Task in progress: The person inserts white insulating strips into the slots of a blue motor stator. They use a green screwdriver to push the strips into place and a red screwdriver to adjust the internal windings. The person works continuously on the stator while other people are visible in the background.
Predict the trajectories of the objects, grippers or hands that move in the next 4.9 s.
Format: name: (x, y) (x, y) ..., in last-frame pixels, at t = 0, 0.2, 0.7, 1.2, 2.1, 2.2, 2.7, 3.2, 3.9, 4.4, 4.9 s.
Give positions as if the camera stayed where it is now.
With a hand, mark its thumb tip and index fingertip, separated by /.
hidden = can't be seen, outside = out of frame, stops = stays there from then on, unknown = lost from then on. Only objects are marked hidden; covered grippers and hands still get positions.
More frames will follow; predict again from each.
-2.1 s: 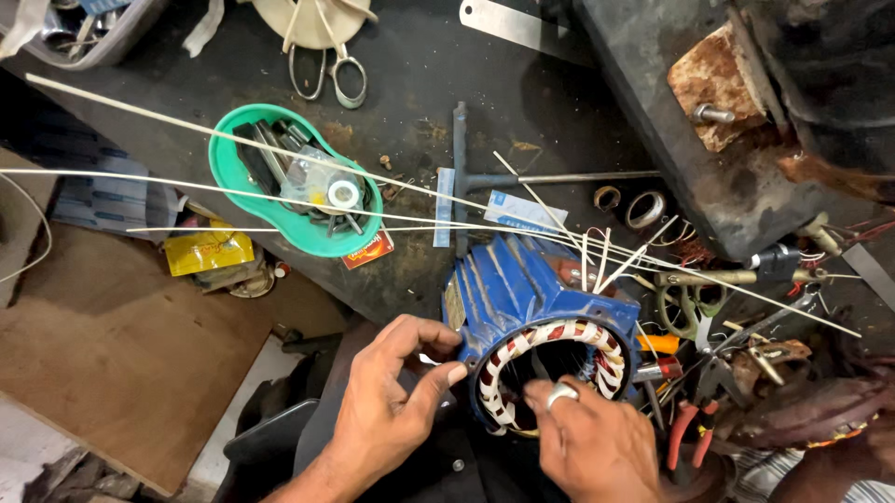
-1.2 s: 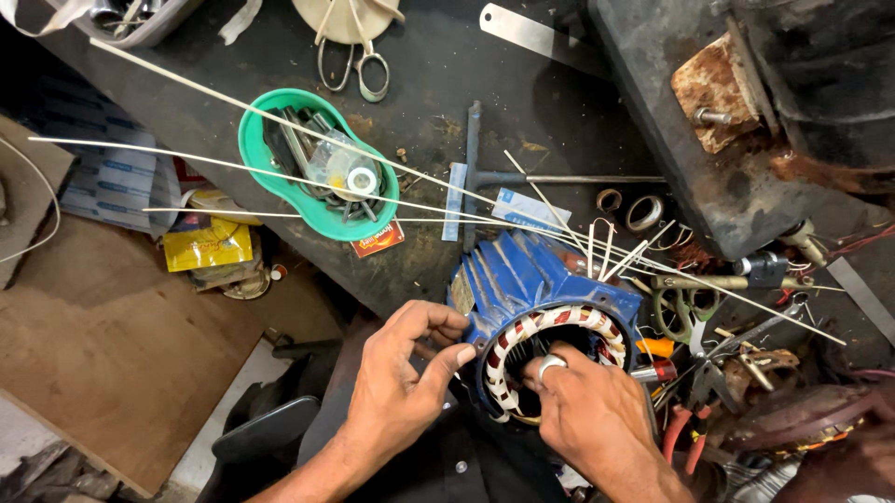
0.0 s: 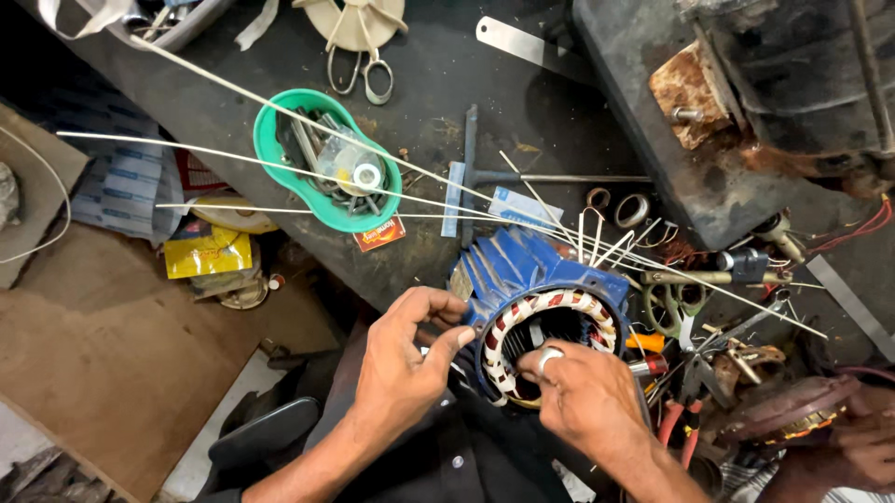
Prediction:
blue motor stator: (540, 316) (541, 314) (540, 318) (540, 324) (563, 330) (566, 326) (558, 330) (561, 335) (563, 332) (560, 334) (556, 309)
white insulating tape strip: hidden hidden (468, 389) (526, 450) (500, 418) (506, 419) (509, 426) (490, 409) (486, 395) (474, 394) (479, 402)
left hand: (464, 334)/(459, 309) (466, 330)/(458, 308) (466, 329)/(456, 306) (488, 416)/(451, 359) (508, 396)/(514, 380) (513, 384)/(523, 363) (515, 357)/(523, 342) (501, 384)/(508, 368) (488, 387)/(497, 369) (477, 390)/(482, 370) (463, 392)/(467, 376)
right hand: (542, 373)/(525, 366) (543, 370)/(527, 366) (545, 361)/(530, 355) (536, 352)/(531, 343) (545, 361)/(537, 349) (543, 364)/(534, 351) (559, 368)/(536, 352) (555, 374)/(541, 346) (570, 361)/(536, 343) (563, 360)/(538, 356) (560, 357)/(538, 341)

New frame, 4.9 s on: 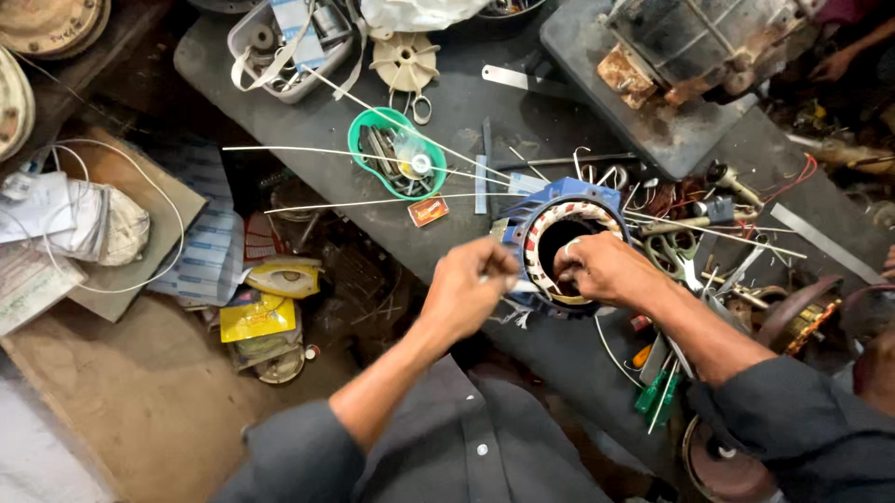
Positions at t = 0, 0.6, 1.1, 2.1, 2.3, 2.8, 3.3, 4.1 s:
white insulating tape strip: (523, 286) (516, 279) (517, 306) (522, 299) (521, 301) (536, 296) (628, 229) (573, 308)
thin wire lacing needle: hidden hidden hidden hidden hidden hidden (676, 246) (586, 321)
left hand: (510, 281)/(511, 269) (499, 274)/(496, 267) (496, 321)/(491, 318) (496, 307)/(494, 301) (496, 309)/(493, 306) (505, 306)/(505, 303) (606, 242)/(603, 235) (559, 298)/(564, 284)
right hand: (576, 274)/(557, 270) (569, 272)/(558, 268) (564, 271)/(554, 264) (577, 272)/(571, 271) (572, 272)/(570, 272) (642, 217)/(636, 219) (660, 226)/(679, 227) (576, 324)/(566, 315)

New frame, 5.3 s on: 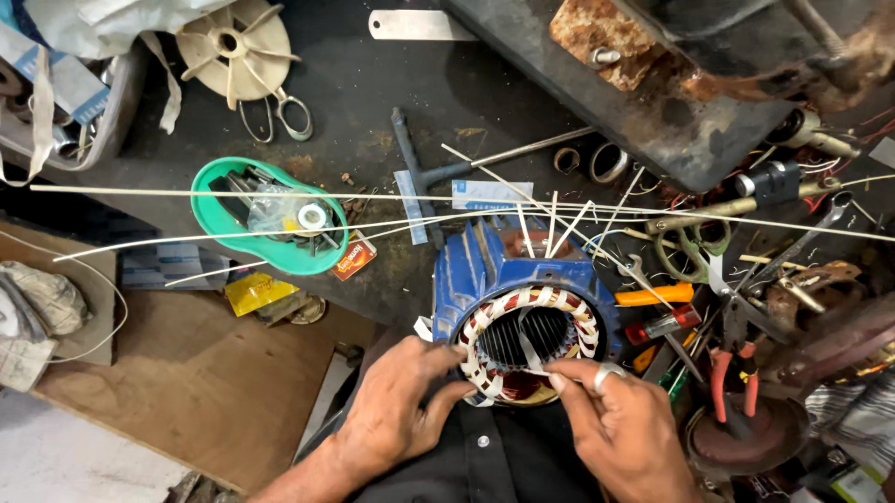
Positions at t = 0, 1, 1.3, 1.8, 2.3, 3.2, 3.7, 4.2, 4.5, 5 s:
blue motor stator: (524, 313) (517, 309) (516, 308) (511, 307) (513, 306) (515, 306) (511, 306) (505, 311) stops
white insulating tape strip: (529, 352) (521, 344) (471, 394) (464, 395) (461, 398) (477, 414) (459, 420) (497, 365) (510, 387) (523, 380)
thin wire lacing needle: (538, 372) (521, 365) hidden hidden hidden hidden hidden hidden (522, 372) (577, 350)
left hand: (469, 389)/(458, 351) (464, 383)/(452, 338) (463, 381)/(449, 335) (455, 385)/(441, 336) (448, 389)/(428, 339) (446, 392)/(427, 344) (443, 392)/(429, 345) (444, 366)/(445, 349) (494, 386)/(494, 384) (498, 403)/(498, 397)
right hand: (563, 379)/(558, 364) (535, 365)/(539, 355) (535, 378)/(515, 359) (528, 362)/(519, 355) (536, 360)/(530, 349) (526, 355)/(504, 344) (528, 363)/(504, 348) (532, 335)/(520, 326) (524, 373)/(517, 362) (545, 365)/(539, 352)

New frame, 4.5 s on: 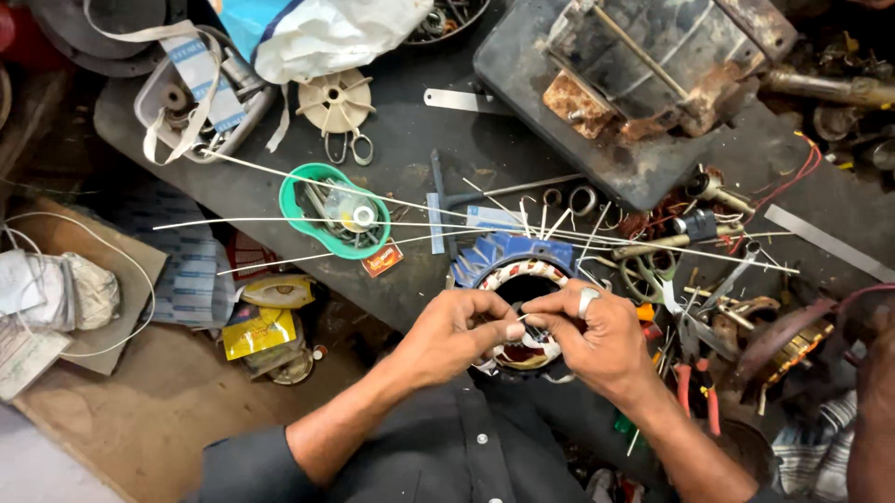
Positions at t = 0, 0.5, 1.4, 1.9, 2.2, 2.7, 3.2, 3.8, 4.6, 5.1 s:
white insulating tape strip: (529, 330) (539, 323) (538, 331) (519, 329) (517, 330) (515, 374) (512, 380) (500, 360) (453, 331) (447, 331)
thin wire lacing needle: (538, 316) (577, 308) (581, 328) (526, 342) (522, 347) hidden hidden hidden hidden hidden
left hand: (517, 328)/(515, 334) (524, 328)/(522, 328) (514, 318)/(516, 308) (487, 372)/(500, 352) (488, 378)/(498, 339) (499, 378)/(502, 349) (492, 369)/(507, 339) (509, 375)/(508, 345) (468, 353)/(452, 304) (460, 350)/(444, 302)
right hand: (540, 317)/(535, 309) (553, 318)/(548, 312) (572, 341)/(560, 333) (541, 344)/(538, 340) (541, 352)/(534, 341) (539, 355)/(523, 335) (522, 335)/(517, 331) (529, 331)/(515, 323) (528, 345)/(518, 342) (526, 339)/(519, 333)

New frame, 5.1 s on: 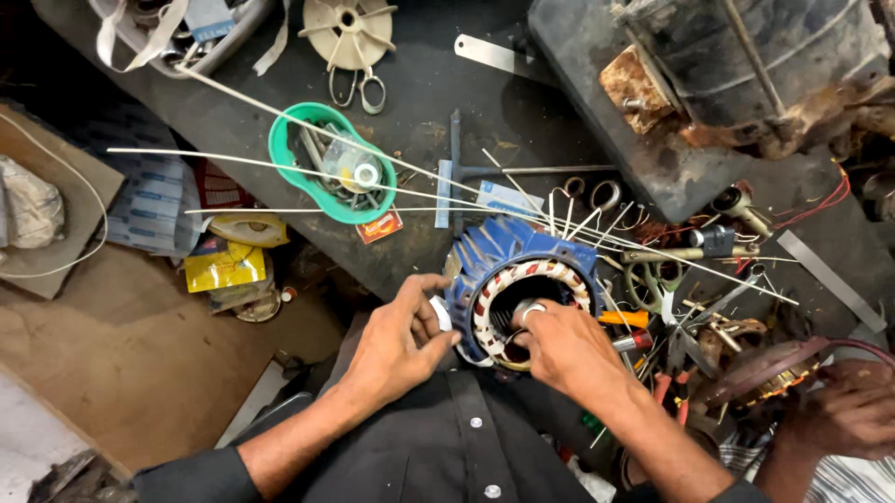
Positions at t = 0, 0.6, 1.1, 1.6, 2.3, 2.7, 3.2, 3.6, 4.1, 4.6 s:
blue motor stator: (523, 295) (537, 290) (549, 298) (547, 298) (546, 294) (547, 290) (563, 300) (562, 297) (551, 306) (550, 288)
white insulating tape strip: (442, 314) (460, 376) (484, 427) (503, 409) (511, 375) (516, 368) (625, 365) (597, 355) (607, 351) (603, 336)
large olive-handled scissors: (664, 303) (664, 303) (664, 303) (664, 303) (664, 303) (664, 303) (664, 303) (664, 303) (693, 313) (682, 286)
left hand: (455, 339)/(445, 283) (425, 372)/(404, 321) (406, 436)/(369, 389) (383, 465)/(345, 422) (402, 429)/(364, 384) (421, 430)/(385, 387) (556, 334)/(574, 321) (530, 323)/(538, 319) (547, 333)/(563, 322) (546, 329)/(559, 311)
right hand: (527, 336)/(520, 327) (532, 325)/(520, 318) (544, 330)/(538, 316) (546, 335)/(539, 322) (546, 336)/(526, 325) (554, 331)/(541, 322) (742, 340)/(743, 316) (649, 404)/(650, 390) (700, 340)/(706, 323) (665, 307)/(698, 292)

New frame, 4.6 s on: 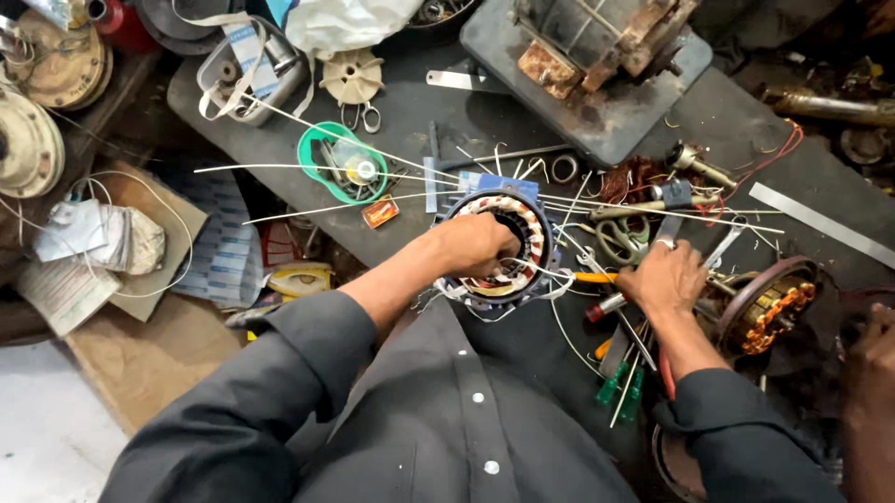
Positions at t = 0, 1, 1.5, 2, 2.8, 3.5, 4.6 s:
blue motor stator: (495, 243) (496, 222) (490, 225) (498, 224) (492, 239) (495, 243) (499, 245)
white insulating tape strip: (545, 277) (544, 256) (536, 268) (541, 262) (547, 268) (552, 273) (553, 277)
green-handled screwdriver: (632, 384) hidden hidden (609, 361) (649, 444) (574, 354) (552, 328)
left hand: (495, 276)/(505, 261) (495, 249)/(502, 243) (486, 260)/(499, 247) (492, 254)/(499, 248) (498, 262)/(500, 256) (500, 266)/(506, 261) (501, 269)/(504, 264)
right hand: (630, 273)/(657, 255) (583, 350)/(602, 328) (586, 350)/(624, 353) (600, 381)/(621, 374) (633, 483)/(668, 463) (573, 355)/(602, 350) (548, 330)/(576, 338)

